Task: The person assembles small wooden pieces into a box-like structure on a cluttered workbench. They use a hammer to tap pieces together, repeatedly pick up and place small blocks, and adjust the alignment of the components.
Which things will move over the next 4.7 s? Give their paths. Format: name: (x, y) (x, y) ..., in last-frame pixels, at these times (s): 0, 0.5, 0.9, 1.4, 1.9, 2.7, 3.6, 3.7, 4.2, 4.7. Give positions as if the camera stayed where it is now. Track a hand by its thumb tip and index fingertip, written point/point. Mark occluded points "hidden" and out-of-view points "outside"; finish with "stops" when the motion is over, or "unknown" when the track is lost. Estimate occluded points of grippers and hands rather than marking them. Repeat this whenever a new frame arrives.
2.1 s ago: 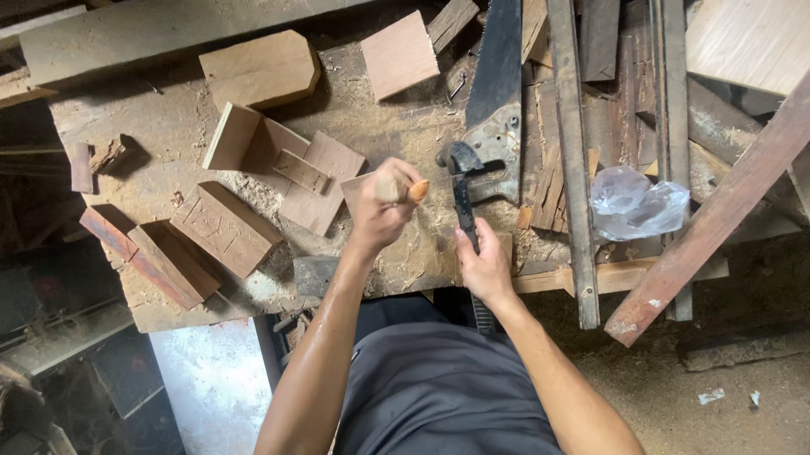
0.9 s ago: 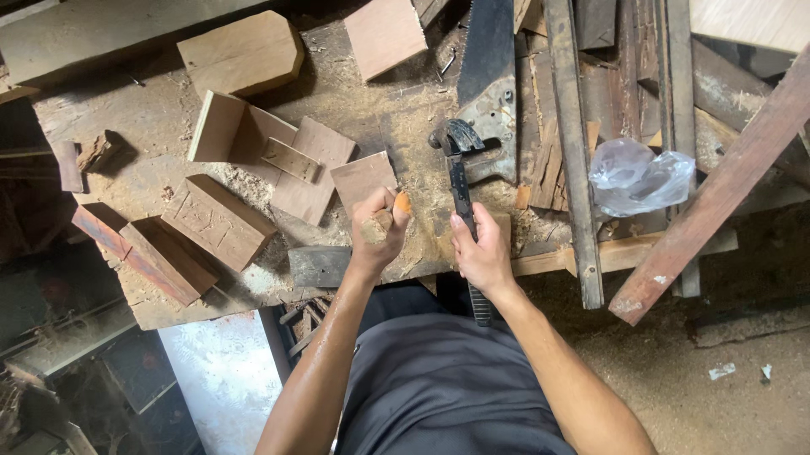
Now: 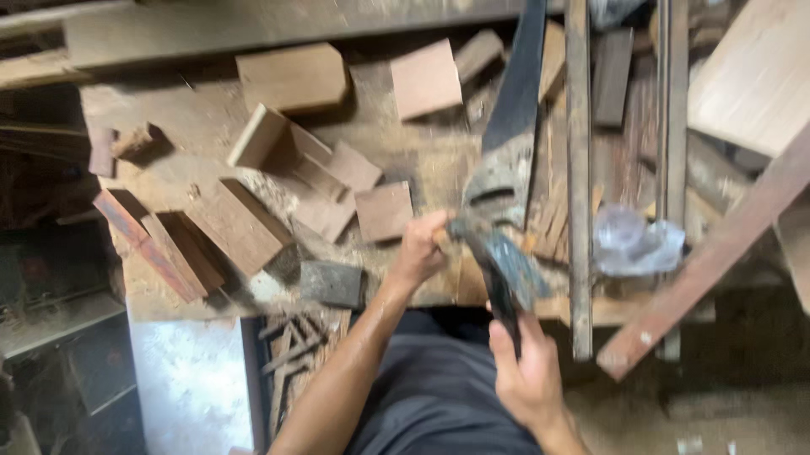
black claw hammer: (499, 288) (513, 298) (505, 311) (490, 293) (491, 275) (499, 300) (485, 313) (482, 305) (474, 244) (481, 247)
wooden-handled chisel: (435, 238) (439, 237) (436, 245) (429, 234) (395, 229) (423, 243) (428, 244) (416, 241) (346, 239) (385, 235)
left hand: (450, 234)/(457, 224) (450, 233)/(446, 235) (455, 239)/(458, 242) (442, 232)/(445, 231) (418, 206)/(413, 233) (444, 236)/(449, 230) (439, 240)/(444, 240) (435, 238)/(439, 240) (375, 221)/(372, 244) (409, 218)/(400, 236)
right hand: (497, 331)/(497, 306) (514, 323)/(519, 295) (508, 345)/(510, 288) (491, 320)/(500, 283) (488, 298)/(490, 264) (498, 327)/(500, 287) (489, 348)/(498, 305) (480, 329)/(491, 298) (474, 266)/(471, 247) (477, 264)/(476, 243)

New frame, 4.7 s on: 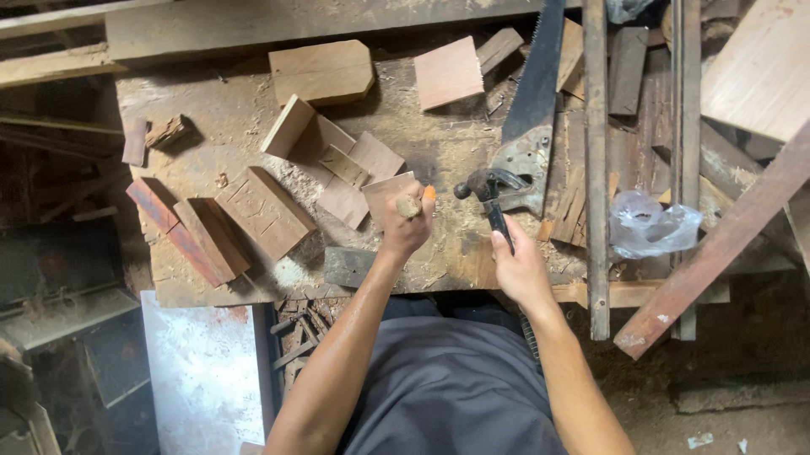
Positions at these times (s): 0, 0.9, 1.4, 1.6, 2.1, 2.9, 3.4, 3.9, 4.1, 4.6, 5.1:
black claw hammer: (497, 221) (495, 298) (525, 399) (502, 349) (500, 241) (494, 213) (507, 226) (469, 292) (521, 297) (452, 199) (392, 173)
wooden-handled chisel: (406, 209) (451, 219) (446, 225) (442, 219) (399, 201) (404, 218) (430, 230) (441, 229) (434, 227) (342, 236) (323, 234)
small square plywood panel: (387, 197) (387, 197) (387, 197) (387, 197) (387, 197) (387, 197) (387, 197) (387, 197) (387, 197) (387, 197) (369, 214)
left hand: (429, 192)/(420, 209) (470, 220)/(459, 222) (455, 215)/(451, 217) (456, 219)/(456, 214) (419, 185)/(414, 209) (429, 198)/(419, 215) (443, 210)/(436, 227) (450, 228)/(449, 226) (444, 223)/(432, 228) (365, 214)/(365, 231) (346, 214)/(345, 230)
right hand: (494, 237)/(493, 218) (510, 302)/(516, 263) (521, 302)/(524, 267) (511, 306)/(514, 266) (522, 248)/(522, 217) (498, 238)/(498, 214) (507, 254)/(506, 221) (505, 308)/(515, 277) (548, 315)/(551, 277) (460, 203)/(473, 179) (408, 244)/(401, 187)

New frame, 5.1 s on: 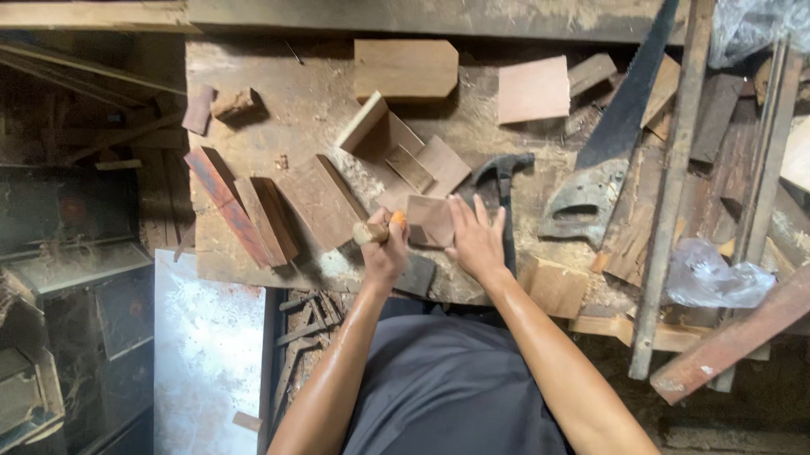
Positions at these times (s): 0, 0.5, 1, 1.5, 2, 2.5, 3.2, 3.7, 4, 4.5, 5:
black claw hammer: (505, 212) (505, 212) (505, 212) (506, 210) (508, 196) (478, 214) (495, 185) (479, 186) (483, 180) (469, 177) (500, 202)
wooden-handled chisel: (376, 234) (377, 225) (367, 189) stops
small square plywood panel: (430, 221) (445, 219) (449, 211) (425, 206) (427, 194) (421, 182) (435, 182) (436, 184) stops
left hand: (399, 216)/(398, 233) (385, 208)/(384, 214) (448, 266)/(443, 171) (409, 234)/(463, 217) (428, 217)/(444, 204) (436, 201)/(402, 154) (441, 219)/(417, 172) (444, 217)/(419, 169) (444, 221)/(420, 174) (443, 219)/(422, 173) (436, 225)/(416, 178)
right hand: (447, 251)/(452, 194) (441, 250)/(468, 191) (462, 251)/(500, 173) (500, 232)/(517, 217) (500, 207)/(499, 210) (475, 226)/(478, 230) (494, 191)/(486, 195) (475, 187)/(469, 192) (483, 180)/(475, 189) (475, 181)/(472, 191) (502, 202)/(491, 211)

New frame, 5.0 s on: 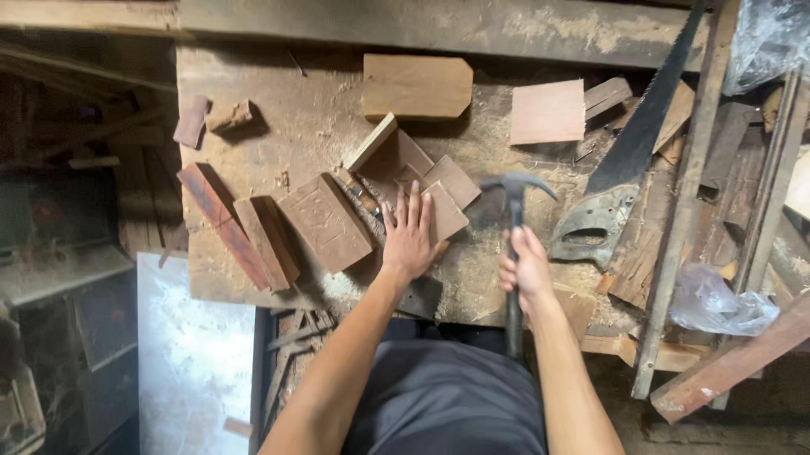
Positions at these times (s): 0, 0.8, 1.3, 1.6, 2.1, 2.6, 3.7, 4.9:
black claw hammer: (516, 234) (547, 274) (552, 279) (562, 287) (551, 275) (582, 293) (522, 274) (542, 289)
small square plywood panel: (442, 212) (473, 246) (493, 252) (486, 251) (485, 248) (492, 242) (486, 242) (485, 248)
left hand: (443, 245)/(423, 196) (470, 277)/(462, 229) (485, 254)/(478, 242) (468, 248)/(480, 230) (468, 251)/(481, 233) (465, 252)/(479, 231) (466, 246)/(481, 229) (467, 252)/(485, 234)
right hand: (516, 229)/(503, 237) (545, 277)/(534, 283) (549, 294)/(539, 284) (554, 302)/(549, 285) (545, 289)/(549, 273) (564, 301)/(564, 281) (520, 299)/(524, 289) (534, 304)/(533, 298)

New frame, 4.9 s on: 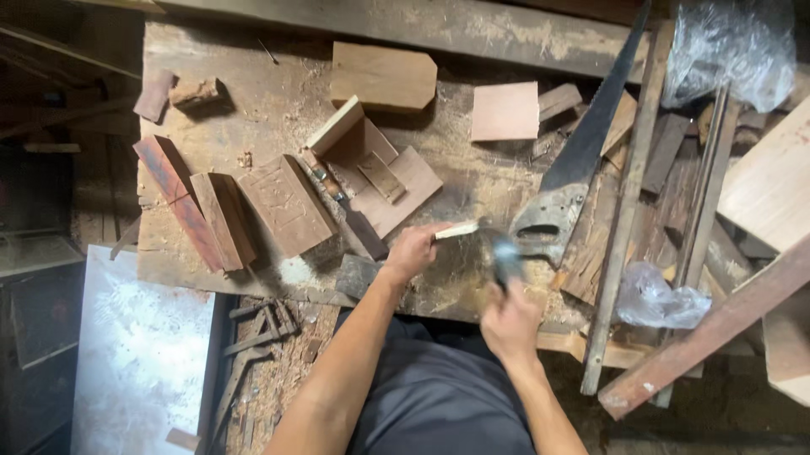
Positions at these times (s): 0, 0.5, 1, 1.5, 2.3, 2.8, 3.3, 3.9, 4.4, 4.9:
black claw hammer: (504, 272) (528, 256) (526, 266) (482, 264) (509, 279) (481, 269) (489, 264) (470, 269) (481, 274) (481, 272)
small square plywood panel: (453, 238) (464, 233) (463, 234) (462, 227) (469, 234) (472, 231) (467, 221) (465, 219) (469, 221) (471, 227)
left hand: (435, 242)/(452, 224) (436, 237)/(454, 221) (437, 240)/(455, 224) (441, 239)/(461, 222) (439, 243)/(460, 223) (439, 241)/(462, 223) (452, 234)/(451, 222) (447, 236)/(452, 217) stops
right hand: (496, 287)/(496, 283) (511, 276)/(521, 263) (512, 281)/(519, 260) (482, 289)/(484, 287) (486, 287)/(483, 282) (476, 287)/(485, 275) (481, 283)/(485, 277) (464, 284)/(475, 282) (467, 291)/(471, 282) (474, 289)/(479, 277)

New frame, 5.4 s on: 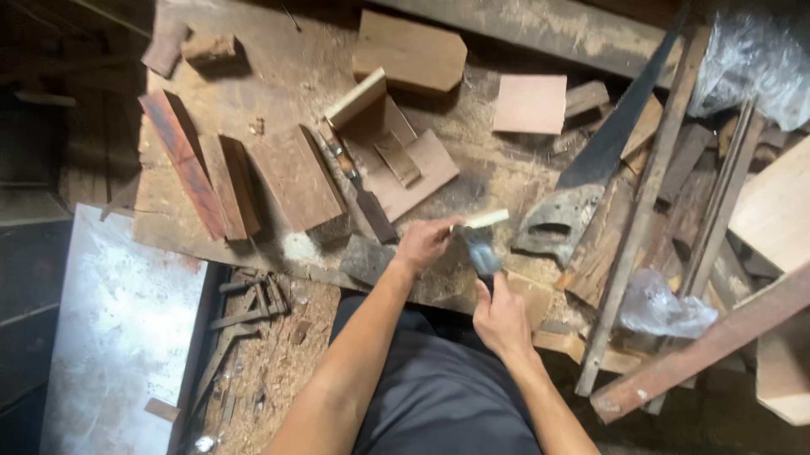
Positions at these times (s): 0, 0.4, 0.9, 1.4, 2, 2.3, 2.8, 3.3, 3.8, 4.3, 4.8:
black claw hammer: (485, 268) (482, 261) (519, 272) (510, 254) (507, 261) (543, 267) (523, 254) (518, 254) (534, 268) (501, 262) (502, 262)
right hand: (482, 283)/(490, 273) (480, 287)/(486, 283) (503, 286)/(497, 280) (505, 276)/(507, 276) (506, 277)/(512, 267) (524, 283)/(514, 292) (517, 263)/(519, 261) (514, 272)/(517, 272) (519, 288)/(515, 276) (495, 286)/(503, 267) (493, 280)/(500, 286)

